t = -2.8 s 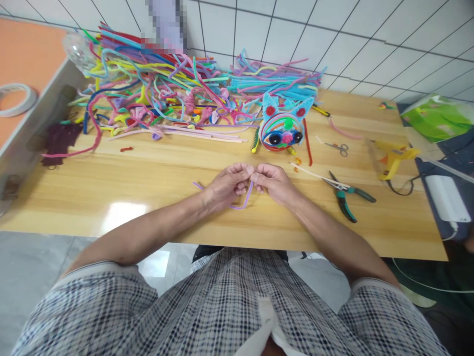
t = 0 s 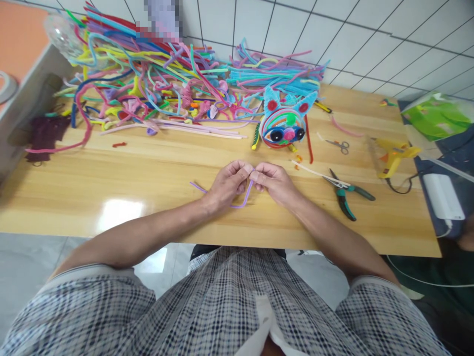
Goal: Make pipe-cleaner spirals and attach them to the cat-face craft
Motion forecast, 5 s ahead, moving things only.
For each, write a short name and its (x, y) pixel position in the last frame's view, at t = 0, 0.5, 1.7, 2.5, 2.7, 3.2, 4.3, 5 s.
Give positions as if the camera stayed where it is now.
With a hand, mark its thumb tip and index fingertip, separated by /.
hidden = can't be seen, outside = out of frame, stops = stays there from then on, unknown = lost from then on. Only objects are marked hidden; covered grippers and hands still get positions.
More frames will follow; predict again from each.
purple pipe cleaner: (246, 200) (256, 202) (259, 197) (248, 194) (251, 195) (254, 194) (263, 193) (263, 193)
left hand: (259, 165)/(248, 174) (259, 175)/(252, 175) (261, 171)/(253, 170) (260, 163)/(250, 170) (260, 167)/(252, 170) stops
right hand: (248, 174)/(254, 180) (250, 177)/(260, 182) (253, 171)/(258, 175) (250, 173)/(257, 177) (252, 173)/(258, 177) (250, 170)/(256, 176) (255, 170)/(254, 172) (258, 170)/(254, 171)

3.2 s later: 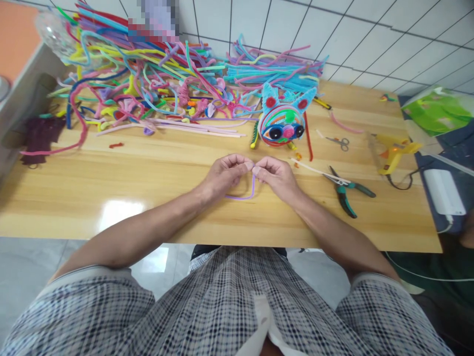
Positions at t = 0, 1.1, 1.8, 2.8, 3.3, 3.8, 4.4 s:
purple pipe cleaner: (253, 193) (263, 191) (262, 192) (263, 190) (255, 186) (255, 189) (261, 189)

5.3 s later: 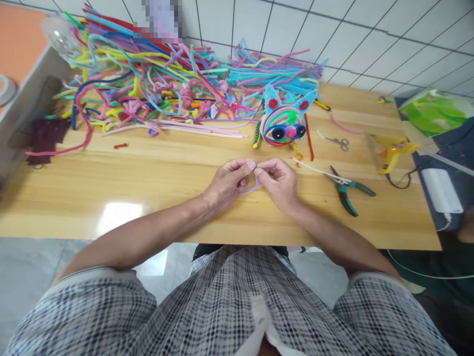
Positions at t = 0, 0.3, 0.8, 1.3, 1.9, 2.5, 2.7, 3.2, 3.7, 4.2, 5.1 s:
purple pipe cleaner: (257, 185) (263, 181) (260, 185) (258, 180) (260, 184) (260, 185) (256, 185) (254, 163) (272, 141) (274, 120) (277, 119)
left hand: (259, 161)/(254, 168) (262, 162)/(257, 158) (261, 165)/(251, 168) (261, 162)/(253, 167) (254, 163)/(254, 167) (266, 155)/(250, 159) (262, 158)/(247, 160) (257, 160)/(250, 163) (287, 136)/(263, 143) (296, 108)/(264, 119) (285, 105)/(265, 118)
right hand: (255, 169)/(256, 170) (259, 165)/(261, 167) (256, 170)/(257, 171) (255, 167)/(258, 169) (259, 167)/(261, 169) (255, 160)/(257, 159) (250, 161)/(254, 159) (260, 160)/(262, 165) (273, 133)/(275, 139) (272, 110)/(276, 117) (275, 108)/(277, 117)

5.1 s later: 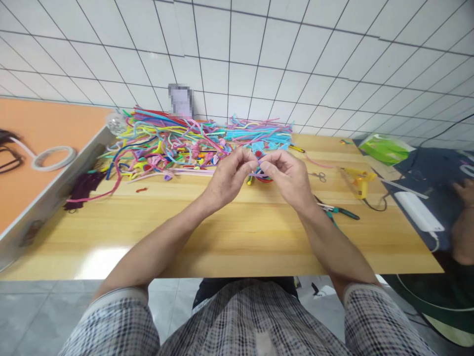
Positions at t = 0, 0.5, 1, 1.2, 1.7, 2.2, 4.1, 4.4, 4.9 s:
purple pipe cleaner: (259, 168) (260, 168) (256, 166) (259, 168) (258, 168) (258, 167) (264, 165) (260, 167) (264, 183)
left hand: (262, 161)/(252, 167) (264, 163)/(255, 167) (253, 168)/(251, 171) (260, 164)/(253, 170) (263, 162)/(254, 167) (258, 164)/(254, 170) (255, 166)/(248, 166) (262, 171)/(252, 174) (263, 164)/(254, 168)

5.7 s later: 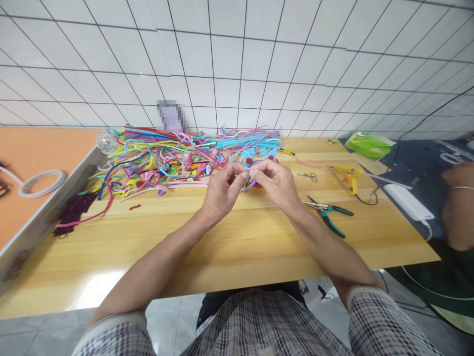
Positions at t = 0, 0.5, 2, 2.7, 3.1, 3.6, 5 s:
purple pipe cleaner: (250, 181) (250, 182) (250, 183) (250, 169) stops

